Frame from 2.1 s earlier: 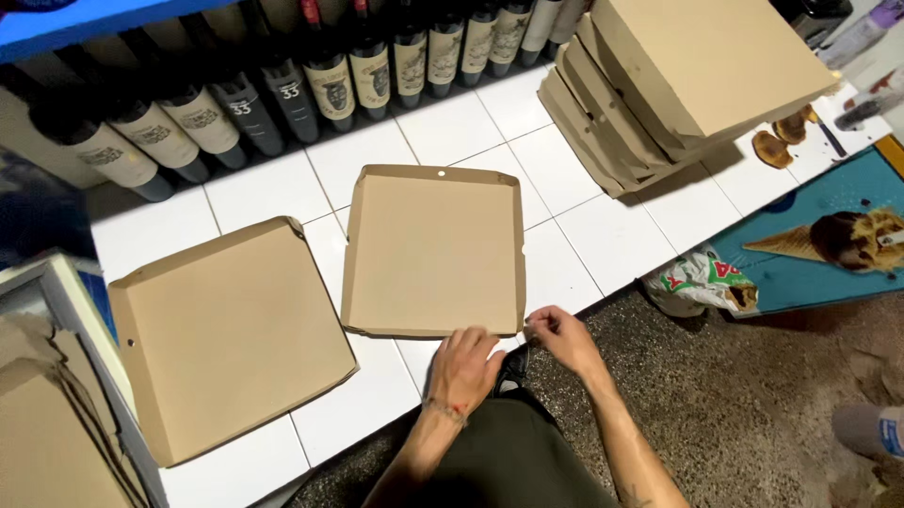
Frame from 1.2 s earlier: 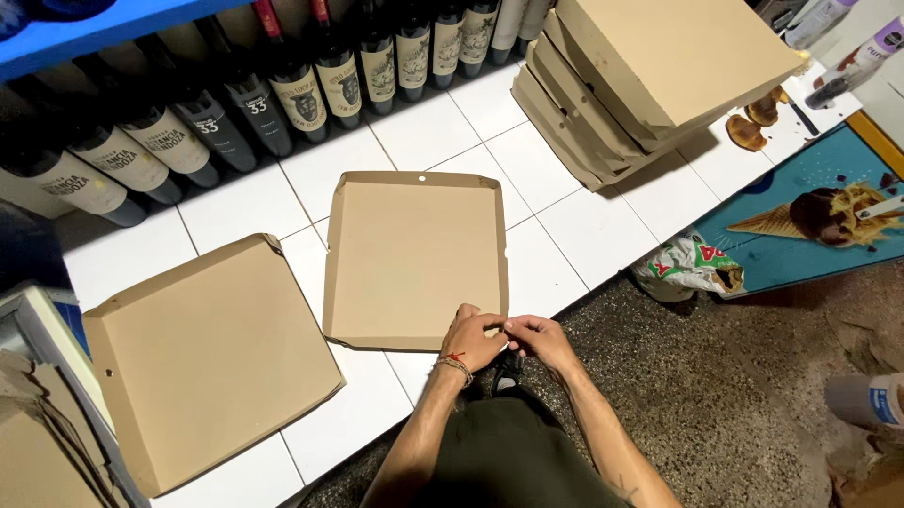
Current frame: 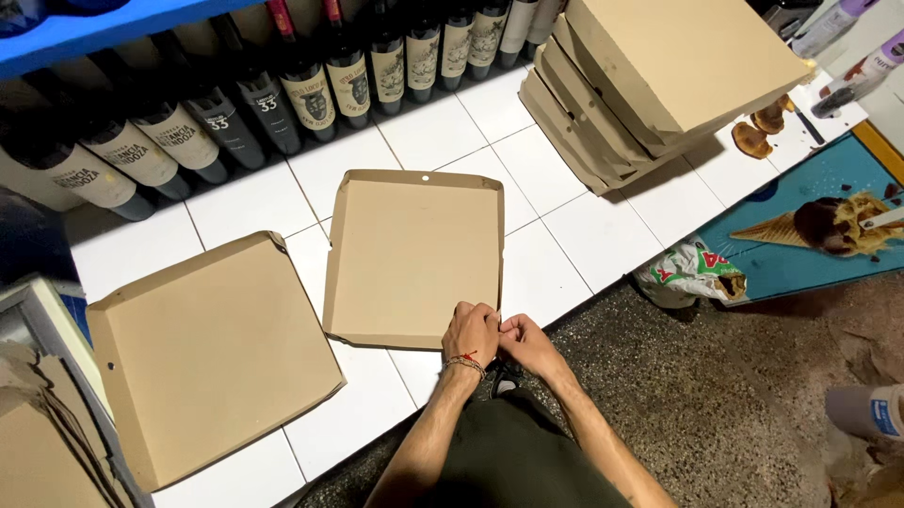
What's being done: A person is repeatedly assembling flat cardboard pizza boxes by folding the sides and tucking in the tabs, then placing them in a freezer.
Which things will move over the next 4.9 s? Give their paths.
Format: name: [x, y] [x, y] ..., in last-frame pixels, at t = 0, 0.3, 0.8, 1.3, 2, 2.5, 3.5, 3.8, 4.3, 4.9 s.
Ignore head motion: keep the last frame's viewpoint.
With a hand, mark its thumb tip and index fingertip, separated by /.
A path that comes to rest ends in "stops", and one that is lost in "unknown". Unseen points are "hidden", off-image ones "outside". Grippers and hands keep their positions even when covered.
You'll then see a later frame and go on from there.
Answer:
brown cardboard pizza box tray: [417, 260] [412, 259] [460, 256] [467, 252] [457, 247] [461, 253] [414, 255] [414, 255] [415, 249] [460, 248]
left hand: [493, 316]/[495, 321] [490, 314]/[490, 320] [482, 349]/[484, 349] [456, 386]/[457, 387] [391, 343]/[399, 323] [427, 353]/[423, 352] [465, 345]/[466, 345] [462, 343]/[460, 345] [459, 344]/[458, 336] [401, 344]/[400, 338]
right hand: [498, 339]/[504, 331] [498, 348]/[505, 336] [583, 292]/[595, 283] [426, 352]/[420, 326] [520, 314]/[509, 293] [466, 355]/[462, 344] [455, 363]/[458, 372] [453, 363]/[453, 375] [473, 363]/[469, 369] [517, 326]/[513, 326]

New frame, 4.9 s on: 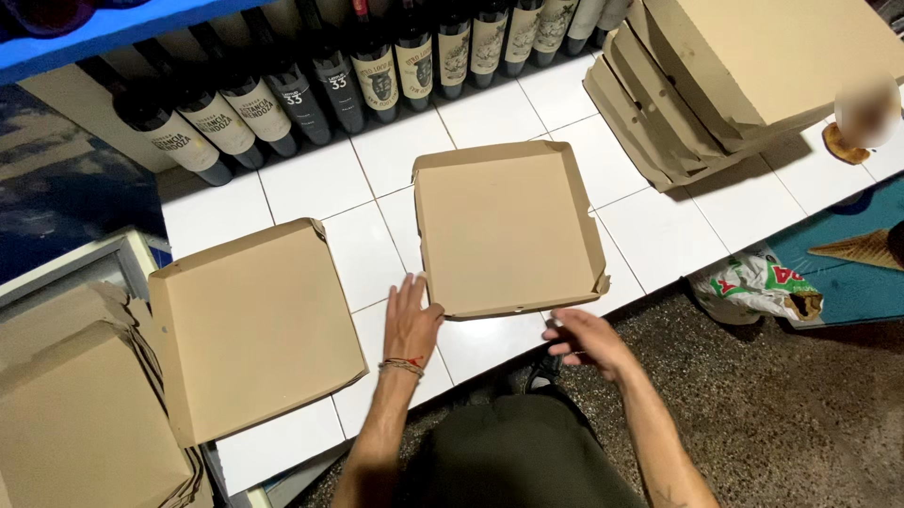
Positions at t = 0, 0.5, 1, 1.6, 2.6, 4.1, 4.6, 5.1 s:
brown cardboard pizza box tray: [508, 231] [434, 241] [434, 238] [431, 242] [473, 255] [496, 250] [476, 266] [476, 266]
brown cardboard pizza box tray: [256, 330] [256, 330] [256, 330] [256, 330] [256, 330] [431, 281] [440, 301] [426, 319]
left hand: [442, 320]/[442, 314] [488, 345]/[479, 342] [482, 331]/[479, 338] [485, 330]/[471, 320] [354, 355]/[321, 340] [531, 349]/[530, 322] [385, 326]/[353, 307] [361, 337]/[370, 336]
right hand: [559, 315]/[555, 316] [491, 339]/[496, 319] [468, 346]/[471, 363] [476, 383]/[472, 394] [466, 339]/[507, 284] [534, 276]/[541, 252] [523, 304]/[543, 282] [537, 278]/[544, 270]

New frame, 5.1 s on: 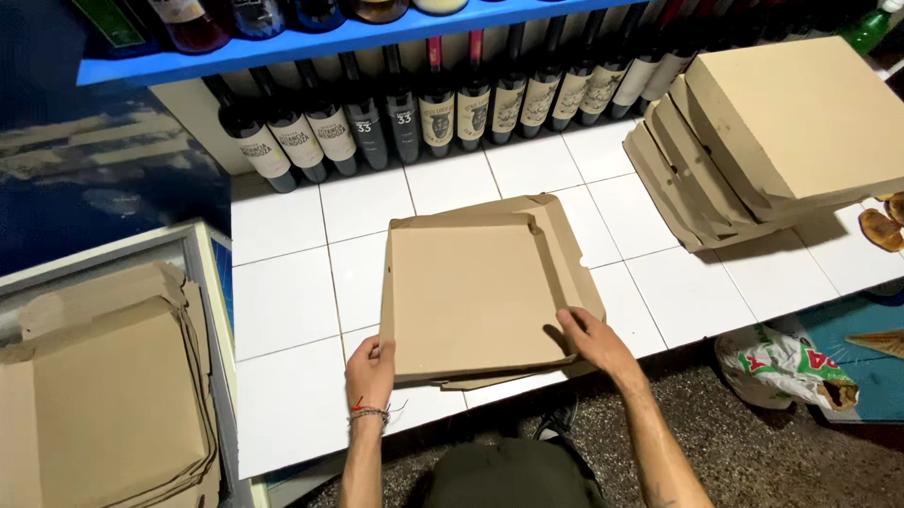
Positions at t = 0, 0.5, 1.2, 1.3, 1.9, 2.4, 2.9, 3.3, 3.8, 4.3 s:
brown cardboard pizza box tray: [497, 292] [502, 292] [501, 285] [502, 285] [500, 287] [496, 287] [492, 291] [487, 281] [497, 278] [512, 274]
brown cardboard pizza box tray: [476, 296] [502, 292] [504, 285] [505, 285] [505, 286] [500, 288] [495, 290] [494, 281] [497, 279] [507, 279]
left hand: [389, 343]/[397, 344] [424, 340]/[419, 332] [437, 376]/[433, 368] [443, 381]/[438, 370] [466, 378]/[453, 371] [466, 384]/[454, 374] [466, 391]/[452, 375] [448, 387]/[430, 356] [545, 360]/[538, 350] [589, 349]/[587, 348]
right hand: [560, 312]/[568, 309] [594, 307]/[605, 303] [465, 382]/[467, 374] [457, 377]/[461, 371] [464, 366]/[460, 370] [464, 373]/[464, 372] [465, 378]/[463, 373] [444, 362]/[432, 352] [583, 337]/[574, 329] [604, 343]/[606, 341]

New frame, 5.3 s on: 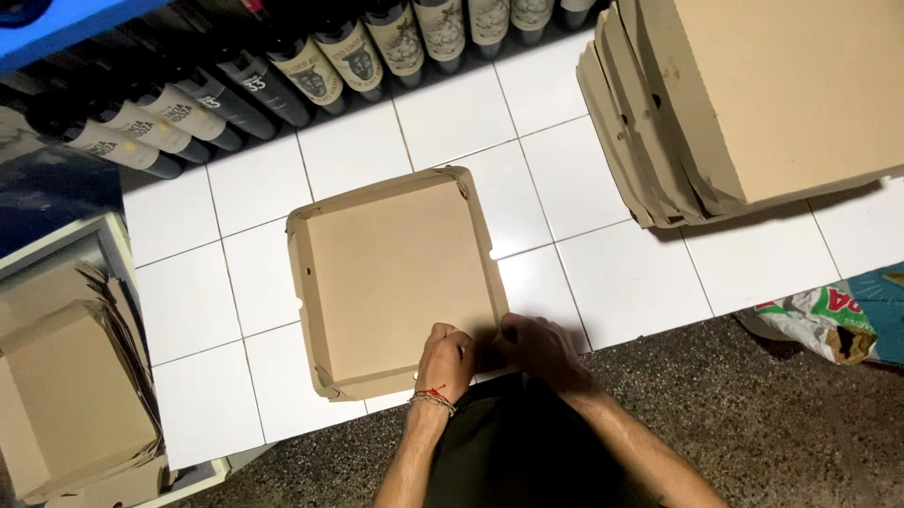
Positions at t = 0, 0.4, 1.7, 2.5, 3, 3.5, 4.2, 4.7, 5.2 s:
brown cardboard pizza box tray: [395, 282] [395, 284] [398, 287] [393, 295] [379, 317] [396, 312] [416, 298] stops
brown cardboard pizza box tray: [398, 282] [392, 285] [388, 293] [378, 305] [364, 333] [418, 255] [403, 277] stops
left hand: [471, 344]/[470, 354] [471, 347]/[463, 352] [469, 363]/[469, 364] [414, 402]/[427, 395] [359, 443]/[371, 449] [294, 376]/[275, 354] [322, 383]/[319, 367] [338, 392]/[335, 381] [339, 391]/[334, 376]
right hand: [491, 334]/[504, 339] [485, 334]/[501, 346] [485, 356]/[491, 368] [486, 333]/[494, 310] [478, 299]/[488, 298] [443, 351]/[440, 356] [471, 320]/[503, 321] [501, 305]/[510, 296] [424, 381]/[426, 382]

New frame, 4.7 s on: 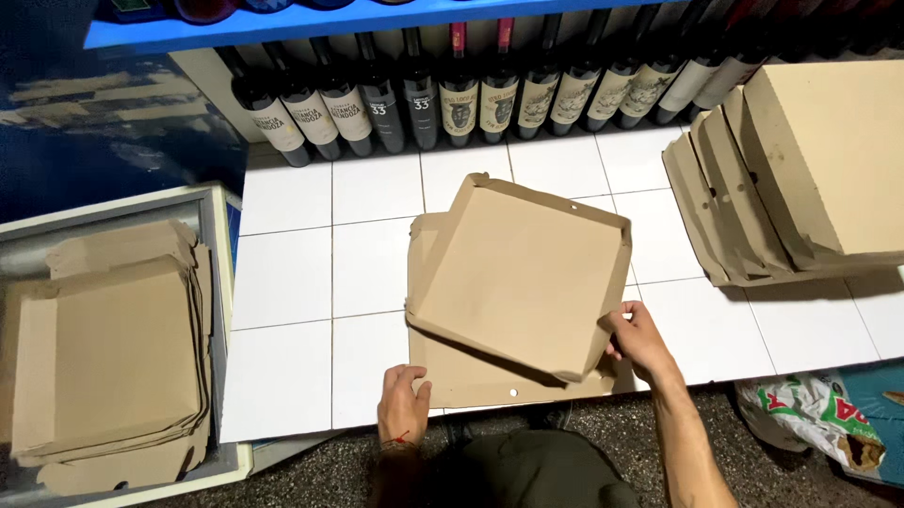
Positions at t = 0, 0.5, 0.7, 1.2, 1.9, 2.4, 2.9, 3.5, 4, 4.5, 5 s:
brown cardboard pizza box tray: [520, 279] [528, 280] [524, 284] [523, 280] [521, 282] [512, 287] [517, 286] [534, 286] [536, 285] [558, 279] [526, 290]
left hand: [427, 384]/[423, 374] [443, 376]/[436, 363] [446, 370]/[445, 372] [469, 378]/[458, 374] [463, 382]/[457, 380] [452, 386]/[445, 398] [484, 379]/[471, 388] [623, 367]/[618, 368] [620, 360]/[619, 363] [629, 348]/[624, 356] [539, 360]/[540, 357]
right hand: [609, 321]/[616, 315] [536, 375]/[525, 383] [520, 381]/[519, 390] [458, 363]/[457, 371] [462, 364]/[471, 359] [465, 372]/[461, 363] [567, 371]/[560, 363] [633, 353]/[628, 365] [627, 353]/[627, 371] [661, 357]/[667, 367] [630, 377]/[632, 396]

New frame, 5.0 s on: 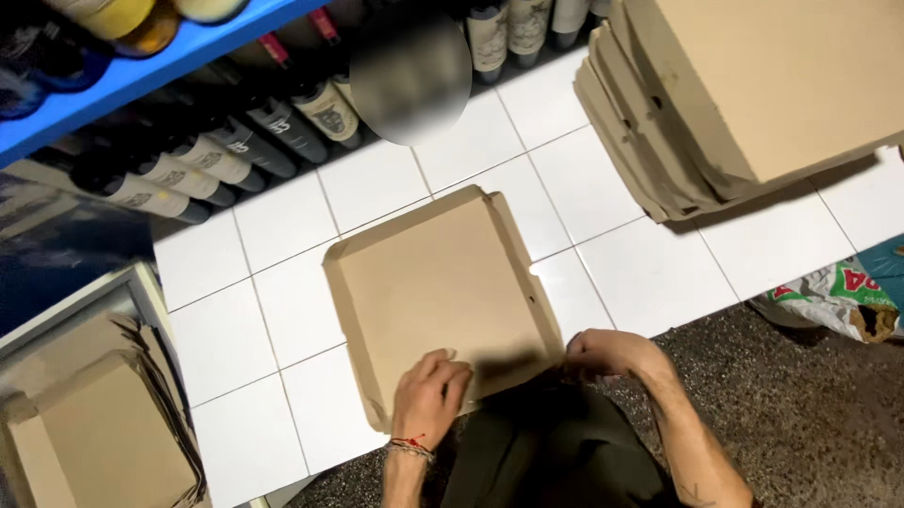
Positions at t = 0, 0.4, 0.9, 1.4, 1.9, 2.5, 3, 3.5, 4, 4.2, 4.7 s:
brown cardboard pizza box tray: [441, 308] [452, 306] [460, 307] [467, 306] [464, 315] [465, 338] [447, 364] [331, 454] outside outside outside
brown cardboard pizza box tray: [441, 303] [438, 310] [442, 313] [451, 313] [444, 325] [445, 350] [426, 385] outside outside outside outside
left hand: [466, 377]/[471, 369] [413, 376]/[398, 354] [408, 380]/[393, 360] [392, 395]/[368, 371] [376, 403]/[363, 381] [367, 416]/[350, 397] [360, 488]/[363, 461] outside outside outside outside
right hand: [567, 365]/[572, 385] [503, 238]/[502, 231] [494, 223]/[497, 199] [513, 218]/[516, 193] [522, 301]/[536, 299] [539, 333]/[538, 327] [495, 371]/[494, 346] [348, 457]/[351, 432] outside outside [101, 506]/outside

